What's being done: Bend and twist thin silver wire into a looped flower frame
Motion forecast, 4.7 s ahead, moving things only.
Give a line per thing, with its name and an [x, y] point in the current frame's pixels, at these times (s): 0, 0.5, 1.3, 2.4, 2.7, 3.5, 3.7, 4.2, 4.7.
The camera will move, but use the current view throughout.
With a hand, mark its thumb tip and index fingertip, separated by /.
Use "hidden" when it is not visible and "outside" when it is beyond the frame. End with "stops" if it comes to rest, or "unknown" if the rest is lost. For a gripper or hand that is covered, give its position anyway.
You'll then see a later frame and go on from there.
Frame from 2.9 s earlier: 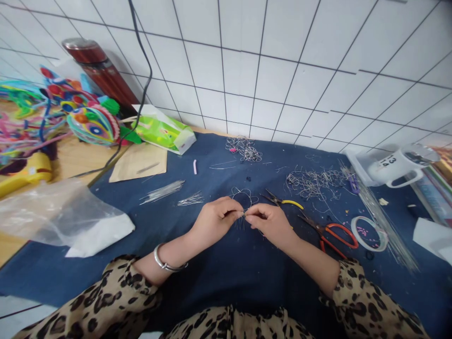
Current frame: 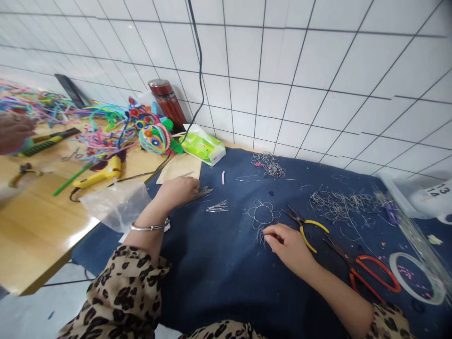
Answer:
small bunch of straight silver wires: hidden [226, 208] [233, 238] stops
small twisted silver wire piece: [263, 232] [264, 231] [261, 231] [271, 226] [272, 226] [272, 225] [272, 226] [273, 229] [274, 230]
left hand: [197, 190]/[195, 192] [221, 210]/[220, 213] [219, 218]/[216, 220] [262, 226]/[259, 230] [263, 229]/[262, 232] [269, 224]/[269, 226] [272, 225]/[271, 226] [273, 226]/[271, 227] [274, 228]/[272, 231]
right hand: [271, 237]/[264, 237] [271, 234]/[264, 234] [269, 235]/[263, 235] [280, 232]/[272, 227] [280, 231]/[277, 235] [276, 229]/[274, 227] stops

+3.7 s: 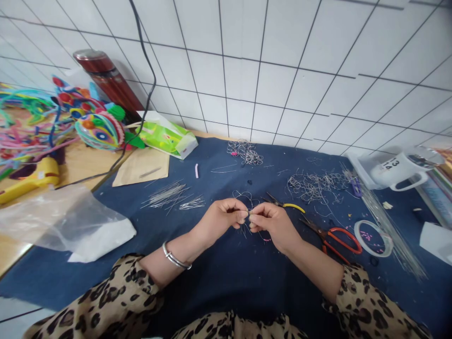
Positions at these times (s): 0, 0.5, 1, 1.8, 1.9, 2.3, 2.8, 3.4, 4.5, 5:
small bunch of straight silver wires: [211, 232] [211, 232] [211, 232] [211, 232] [211, 232] [221, 229] [207, 229] hidden hidden hidden
small twisted silver wire piece: [249, 215] [250, 217] [251, 218] [244, 222] [242, 223] [242, 223] [242, 222] [242, 223] [243, 216] [247, 217]
left hand: [248, 213]/[248, 215] [250, 214]/[248, 216] [251, 216]/[249, 219] [221, 216]/[220, 220] [215, 221]/[212, 224] [214, 225]/[213, 231] [197, 229]/[197, 233] [216, 229]/[213, 231] [233, 216]/[235, 221] [237, 220]/[237, 224]
right hand: [252, 216]/[252, 216] [254, 215]/[254, 217] [254, 215]/[254, 217] [248, 224]/[248, 225] [248, 225]/[247, 228] [249, 225]/[244, 228] [250, 224]/[245, 228] [249, 224]/[244, 227] [254, 216]/[250, 218] [255, 221]/[249, 222]

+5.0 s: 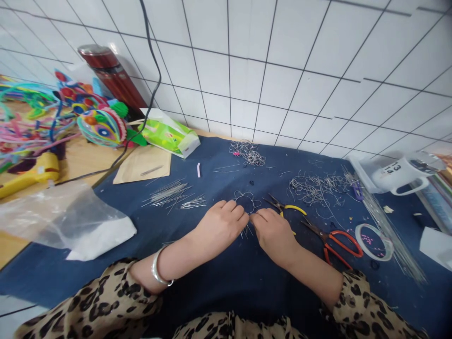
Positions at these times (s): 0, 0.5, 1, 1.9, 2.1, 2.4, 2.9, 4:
small twisted silver wire piece: [249, 218] [248, 219] [248, 222] [249, 224] [250, 224] [250, 223] [251, 222] [254, 241]
left hand: [240, 221]/[239, 224] [241, 213]/[244, 219] [250, 215]/[248, 218] [250, 217]/[249, 223] [250, 219]/[248, 224] [250, 220]/[248, 225] [250, 218]/[250, 222] [254, 238]/[254, 238]
right hand: [257, 222]/[251, 223] [253, 223]/[251, 224] [251, 223]/[253, 223] [253, 223]/[255, 224] [254, 223]/[255, 224] [254, 223]/[254, 225] [254, 221]/[254, 222] [256, 245]/[257, 251]

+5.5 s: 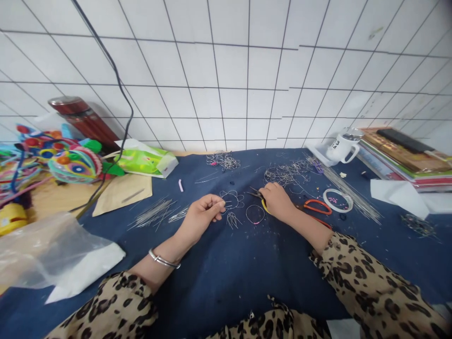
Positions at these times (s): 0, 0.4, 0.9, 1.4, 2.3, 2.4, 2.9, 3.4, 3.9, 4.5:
yellow-handled pliers: [263, 200] [263, 188] [246, 234] [241, 239] [248, 218] [247, 217] [246, 220] [248, 215] stops
small twisted silver wire piece: [225, 205] [225, 206] [225, 202] [221, 200] [235, 217] [235, 216] [224, 208] [226, 212] stops
left hand: [224, 203]/[224, 206] [224, 203]/[225, 206] [221, 200]/[224, 199] [219, 198]/[223, 199] [235, 215]/[235, 214] [235, 214]/[236, 215] [223, 201]/[223, 209] [224, 202]/[222, 212] stops
right hand: [265, 196]/[262, 194] [273, 180]/[265, 181] [238, 240]/[244, 234] [242, 244]/[227, 232] [239, 222]/[241, 225] [238, 221]/[240, 225] [243, 223]/[245, 217] [248, 218]/[246, 208] [249, 218]/[246, 208] [251, 215]/[245, 208]

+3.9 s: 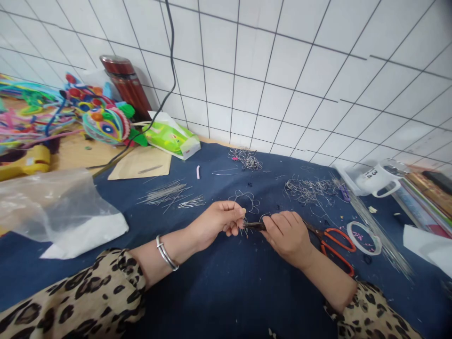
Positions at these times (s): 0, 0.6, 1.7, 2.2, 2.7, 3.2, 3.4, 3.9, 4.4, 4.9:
yellow-handled pliers: [261, 226] [261, 226] [270, 209] [270, 211] [268, 212] stops
small twisted silver wire piece: [244, 220] [245, 220] [255, 201] [255, 203] [255, 202] [261, 213] [260, 210] [252, 205] stops
left hand: [246, 210]/[243, 221] [247, 209]/[242, 219] [258, 192]/[254, 199] [258, 193]/[253, 200] [257, 194]/[253, 201] [255, 210]/[256, 213] [257, 206]/[257, 210] [254, 196]/[251, 202] [257, 199]/[252, 205] [257, 200]/[252, 207]
right hand: [265, 232]/[264, 219] [268, 228]/[264, 219] [277, 210]/[273, 203] [276, 211]/[273, 204] [271, 213]/[271, 208] [265, 219]/[270, 220] [265, 218]/[269, 217] [271, 215]/[270, 210] stops

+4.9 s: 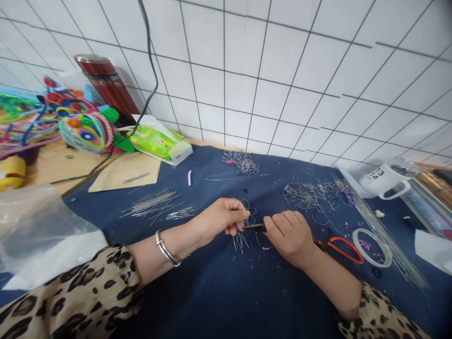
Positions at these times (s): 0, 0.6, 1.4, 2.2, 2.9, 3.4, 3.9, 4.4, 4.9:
yellow-handled pliers: [263, 227] [263, 228] [260, 229] [262, 232] [267, 226] [273, 219] [273, 220] [273, 222] [262, 235]
small twisted silver wire piece: [246, 221] [247, 224] [245, 221] [253, 228] [247, 211] [251, 221] hidden hidden hidden
left hand: [251, 212]/[246, 220] [252, 215]/[247, 221] [249, 212]/[246, 218] [250, 223]/[250, 226] [246, 208]/[245, 214] [251, 223]/[253, 223] [242, 235]/[239, 238] [238, 235]/[241, 239] [243, 233]/[245, 238]
right hand: [267, 229]/[265, 221] [269, 229]/[265, 221] [267, 230]/[266, 225] [259, 237]/[266, 238] [262, 227]/[266, 227] [267, 219]/[268, 220] [267, 221]/[266, 220] [266, 222]/[265, 221] [258, 239]/[255, 237]

